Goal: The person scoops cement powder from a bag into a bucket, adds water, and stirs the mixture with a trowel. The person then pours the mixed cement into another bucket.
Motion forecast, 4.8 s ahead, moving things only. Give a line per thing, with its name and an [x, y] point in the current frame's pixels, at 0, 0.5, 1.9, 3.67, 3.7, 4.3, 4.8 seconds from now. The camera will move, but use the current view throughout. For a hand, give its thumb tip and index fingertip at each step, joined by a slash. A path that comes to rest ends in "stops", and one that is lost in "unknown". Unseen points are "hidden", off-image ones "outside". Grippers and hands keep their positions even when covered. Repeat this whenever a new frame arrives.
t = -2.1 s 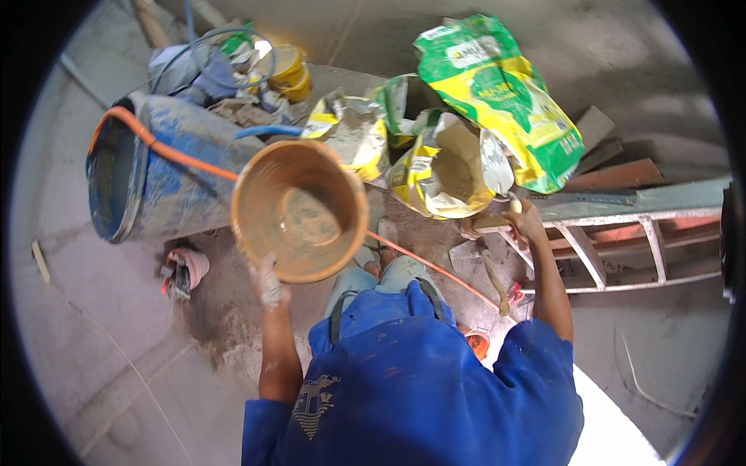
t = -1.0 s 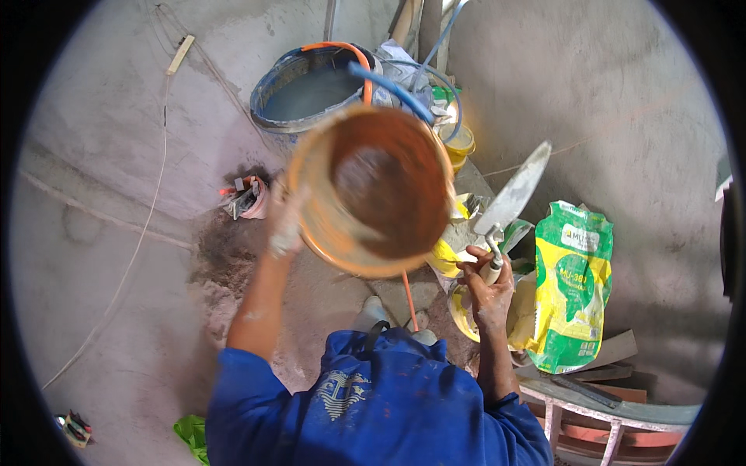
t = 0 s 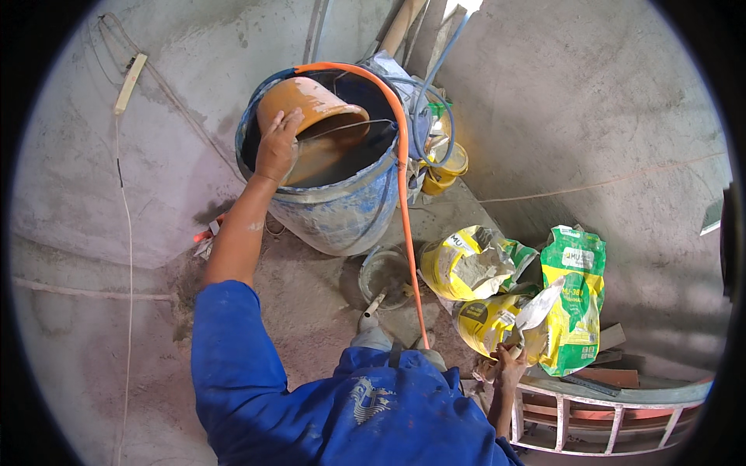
orange plastic bucket with blue handle grip: [312, 123] [308, 125] [311, 126] [260, 82] [246, 66] [386, 158] [457, 271]
metal trowel with wooden handle: [535, 312] [530, 319] [524, 356] [524, 346] [522, 339] [572, 318] [550, 336]
left hand: [290, 136]/[301, 114] [270, 112]/[267, 89] [287, 111]/[289, 86] [205, 84]/[215, 77] [194, 75]/[202, 69] [318, 128]/[325, 114] [427, 270]/[425, 257]
right hand: [503, 347]/[510, 345] [498, 350]/[507, 348] [486, 378]/[496, 374] [491, 374]/[498, 371] [491, 370]/[498, 367] [568, 344]/[568, 339] [551, 362]/[552, 359]

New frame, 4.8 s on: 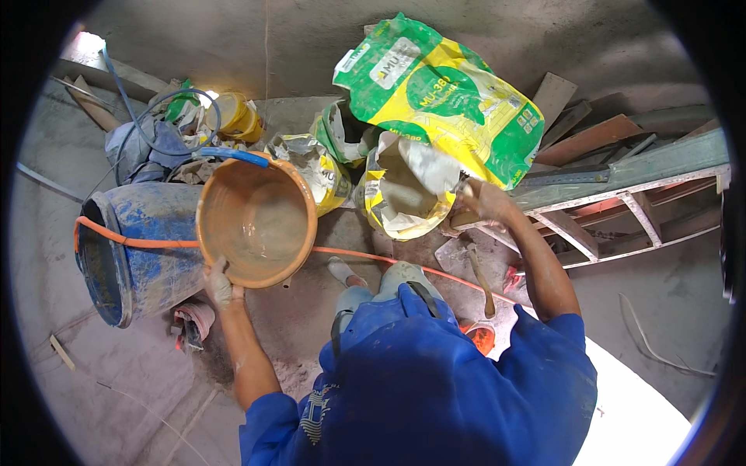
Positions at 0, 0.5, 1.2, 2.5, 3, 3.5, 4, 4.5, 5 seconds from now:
orange plastic bucket with blue handle grip: [256, 220] [273, 232] [271, 247] [301, 202] [310, 194] [298, 187] [296, 190] [292, 222] [297, 260]
metal trowel with wooden handle: [435, 170] [407, 175] [401, 201] [417, 177] [307, 221] [309, 211] [334, 172] [410, 189] [407, 184]
left hand: [223, 257]/[216, 247] [251, 274]/[235, 261] [250, 284]/[236, 271] [280, 239]/[259, 230] [289, 237]/[267, 220] [279, 233]/[259, 218] [274, 236]/[257, 225] [266, 267]/[247, 254] [274, 295]/[257, 283]
right hand: [463, 200]/[467, 191] [419, 200]/[418, 197] [398, 209]/[405, 207] [448, 215]/[451, 209] [351, 237]/[343, 225] [372, 219]/[345, 200] [415, 223]/[392, 189] [425, 206]/[425, 204] [413, 208]/[412, 207]

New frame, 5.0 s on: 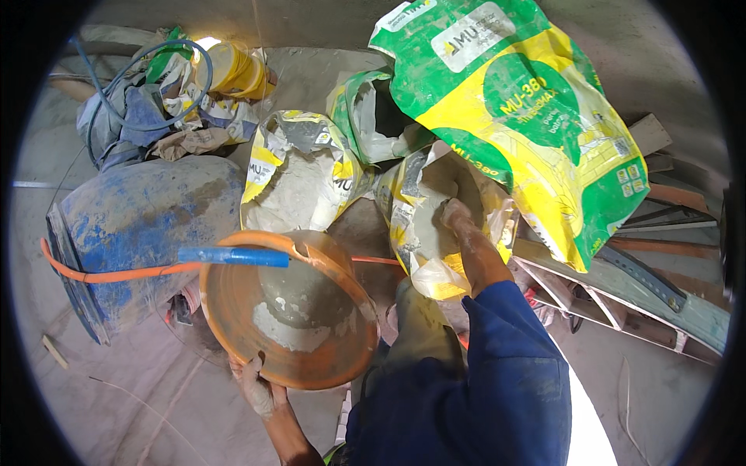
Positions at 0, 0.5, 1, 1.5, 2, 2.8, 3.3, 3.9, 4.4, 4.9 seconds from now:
orange plastic bucket with blue handle grip: [289, 309] [289, 307] [300, 295] [312, 267] [337, 268] [331, 281] [326, 305] [340, 288] [317, 318] [327, 322]
metal trowel with wooden handle: [443, 186] [428, 200] [438, 205] [480, 236] [373, 287] [513, 225] [420, 222] [427, 205] [447, 186] hidden
left hand: [259, 360]/[237, 338] [256, 356]/[236, 336] [263, 345]/[243, 324] [269, 315]/[249, 288] [291, 303]/[270, 281] [291, 306]/[268, 279] [272, 303]/[279, 285] [309, 337]/[305, 311] [308, 368]/[300, 343] [317, 378]/[317, 363]
right hand: [445, 219]/[444, 215] [426, 220]/[431, 211] [440, 244]/[445, 228] [485, 305]/[490, 283] [425, 345]/[427, 313] [428, 311]/[445, 286] [408, 335]/[419, 325] [465, 301]/[473, 269] [466, 218]/[466, 213] [437, 221]/[439, 217]

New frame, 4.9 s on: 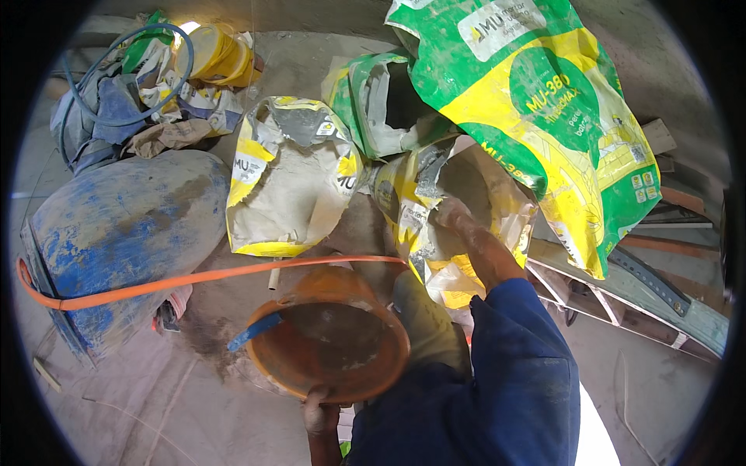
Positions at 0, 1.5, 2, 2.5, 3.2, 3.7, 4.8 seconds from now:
orange plastic bucket with blue handle grip: [328, 334] [344, 280] [350, 285] [348, 284] [316, 325] [320, 326] [337, 289]
metal trowel with wooden handle: hidden [495, 254] [383, 311] [398, 296] [455, 201] hidden [474, 271]
left hand: [323, 394]/[321, 377] [333, 339]/[320, 315] [342, 342]/[328, 321] [341, 342]/[327, 318] [315, 381]/[306, 358] [320, 382]/[313, 360] [329, 346]/[317, 328]
right hand: [436, 217]/[437, 214] [512, 322]/[510, 302] [449, 339]/[447, 317] [476, 348]/[469, 321] [455, 232]/[455, 227] [428, 243]/[426, 240] [503, 334]/[496, 294]

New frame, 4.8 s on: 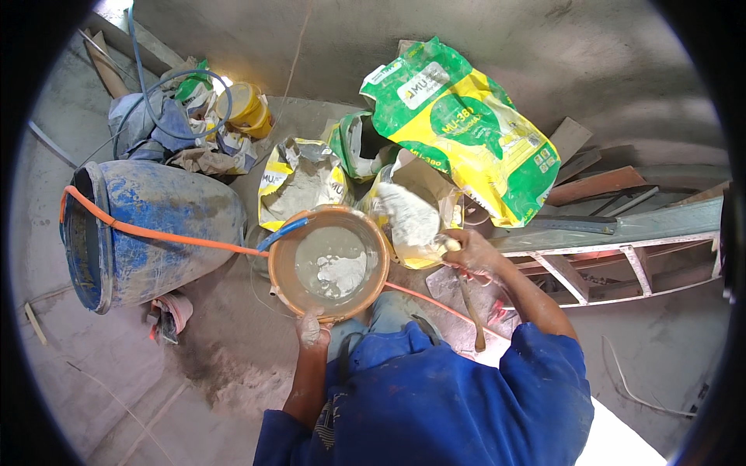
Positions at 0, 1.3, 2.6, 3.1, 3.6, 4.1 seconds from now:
orange plastic bucket with blue handle grip: [329, 263] [321, 278] [320, 282] [332, 260] [347, 245] [338, 251]
metal trowel with wooden handle: [415, 219] [418, 210] [396, 218] [422, 204] [366, 256] [400, 208]
left hand: [321, 308]/[312, 298] [309, 321]/[306, 308] [309, 324]/[305, 313] [319, 306]/[315, 292] [333, 289]/[323, 276] [330, 296]/[322, 283]
right hand: [444, 259]/[436, 239] [434, 240]/[437, 229] [400, 239]/[401, 232] [445, 246]/[445, 227] [406, 278]/[405, 257] [438, 262]/[436, 234]

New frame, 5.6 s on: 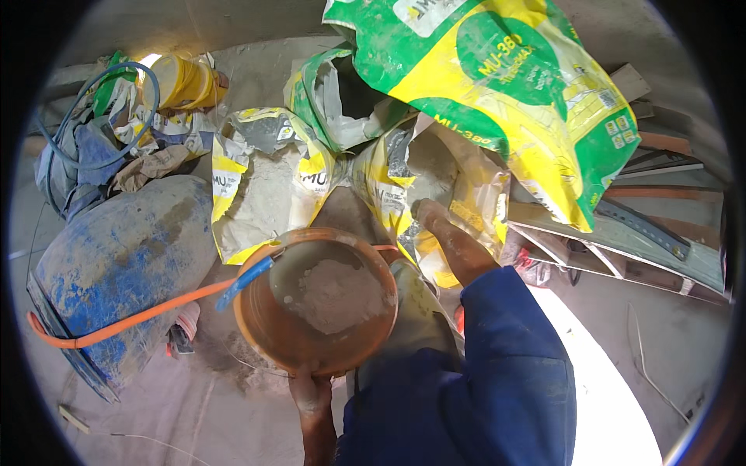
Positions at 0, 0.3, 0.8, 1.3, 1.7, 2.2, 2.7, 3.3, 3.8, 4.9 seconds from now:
orange plastic bucket with blue handle grip: [316, 302] [318, 298] [330, 303] [339, 279] [345, 274] [346, 276] [338, 308] [335, 304] [337, 305] [356, 280]
metal trowel with wooden handle: [416, 197] [415, 200] [411, 191] [454, 190] [394, 275] [401, 268] [429, 149] [410, 179] [417, 184] [406, 274]
left hand: [313, 362]/[303, 343] [320, 359]/[312, 342] [330, 367]/[328, 349] [334, 341]/[322, 319] [339, 335]/[324, 312] [343, 336]/[326, 313] [335, 364]/[325, 344] [331, 365]/[324, 348] [331, 367]/[323, 347] [349, 339]/[335, 317]
right hand: [419, 213]/[417, 213] [411, 215]/[409, 213] [405, 211]/[406, 197] [478, 246]/[474, 223] [453, 319]/[445, 284] [469, 318]/[459, 289] [438, 184]/[441, 184] [405, 193]/[409, 186] [425, 214]/[426, 198] [473, 319]/[469, 296]

